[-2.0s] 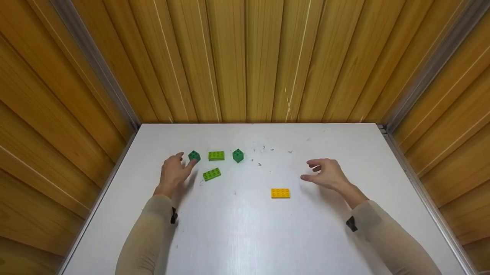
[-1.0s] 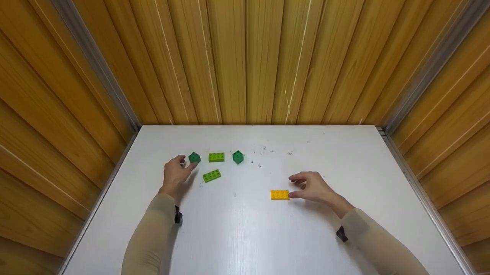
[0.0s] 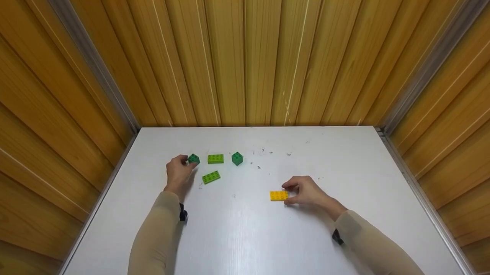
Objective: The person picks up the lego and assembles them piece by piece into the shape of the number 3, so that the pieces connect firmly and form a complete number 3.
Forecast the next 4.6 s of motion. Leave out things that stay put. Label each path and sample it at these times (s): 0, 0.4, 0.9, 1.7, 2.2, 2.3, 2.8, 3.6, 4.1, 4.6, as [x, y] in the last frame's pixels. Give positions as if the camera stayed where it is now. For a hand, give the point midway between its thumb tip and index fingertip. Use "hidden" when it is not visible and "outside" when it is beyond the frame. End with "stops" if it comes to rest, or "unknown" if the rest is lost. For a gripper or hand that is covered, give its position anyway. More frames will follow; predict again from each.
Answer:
dark green square lego brick: [194, 159] [194, 159] [194, 159] [193, 159] [196, 157] [197, 157] [200, 155] [205, 155] [210, 155] [218, 158]
left hand: [195, 162] [196, 162] [196, 163] [195, 161] [198, 160] [198, 159] [202, 158] [207, 157] [213, 158] [220, 160]

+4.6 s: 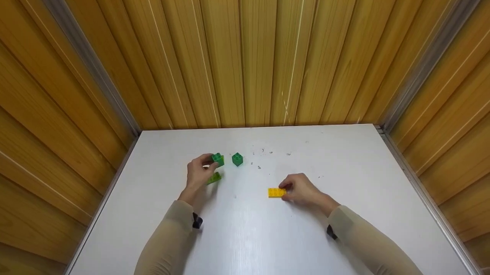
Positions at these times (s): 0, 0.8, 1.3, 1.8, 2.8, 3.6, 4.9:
dark green square lego brick: [218, 159] [228, 161] [238, 163] [245, 166] [257, 170] [268, 177] [280, 183]
left hand: [221, 161] [231, 164] [239, 166] [247, 168] [260, 173] [271, 180] [284, 187]

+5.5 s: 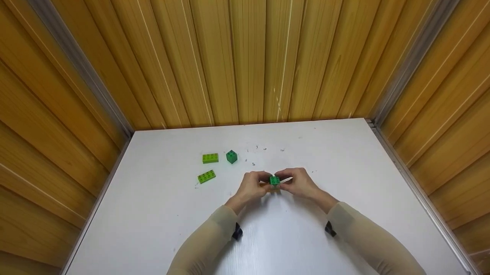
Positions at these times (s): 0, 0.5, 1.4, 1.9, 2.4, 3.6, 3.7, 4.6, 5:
left hand: [278, 185] [278, 187] [277, 189] [278, 188] [276, 185] [254, 173] [252, 172] [231, 160] [221, 157]

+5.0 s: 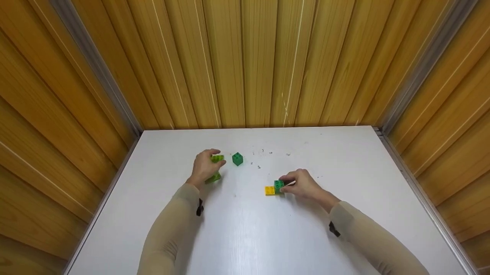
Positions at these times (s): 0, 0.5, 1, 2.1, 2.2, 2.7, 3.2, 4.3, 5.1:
lime green rectangular lego brick: [217, 159] [217, 159] [217, 158] [219, 158] [220, 158] [227, 161] [235, 162] [255, 172] [267, 175]
left hand: [227, 159] [223, 160] [220, 160] [221, 159] [221, 160] [229, 164] [237, 166] [257, 174] [270, 177]
right hand: [283, 188] [283, 188] [283, 188] [283, 188] [283, 188] [283, 188] [283, 188] [284, 187] [281, 178]

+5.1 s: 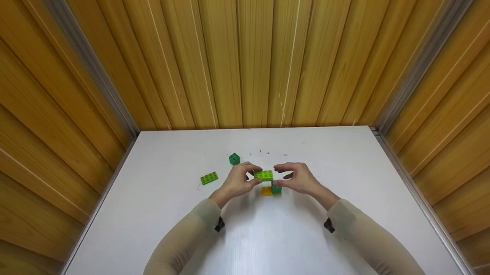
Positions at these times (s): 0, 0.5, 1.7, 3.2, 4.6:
lime green rectangular lego brick: [263, 176] [269, 179] stops
left hand: [267, 178] [273, 181] [275, 184] [275, 185] [245, 162]

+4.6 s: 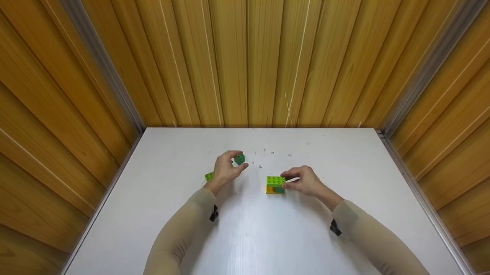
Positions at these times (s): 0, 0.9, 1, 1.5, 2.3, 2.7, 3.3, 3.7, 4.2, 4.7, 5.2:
dark green square lego brick: [240, 159] [239, 157] [239, 157] [239, 157] [239, 157] [239, 155] [243, 153] [246, 154] [253, 155] [259, 159] [267, 164]
left hand: [250, 161] [246, 157] [245, 157] [244, 160] [243, 160] [243, 158] [247, 155] [251, 156] [258, 157] [264, 161] [271, 165]

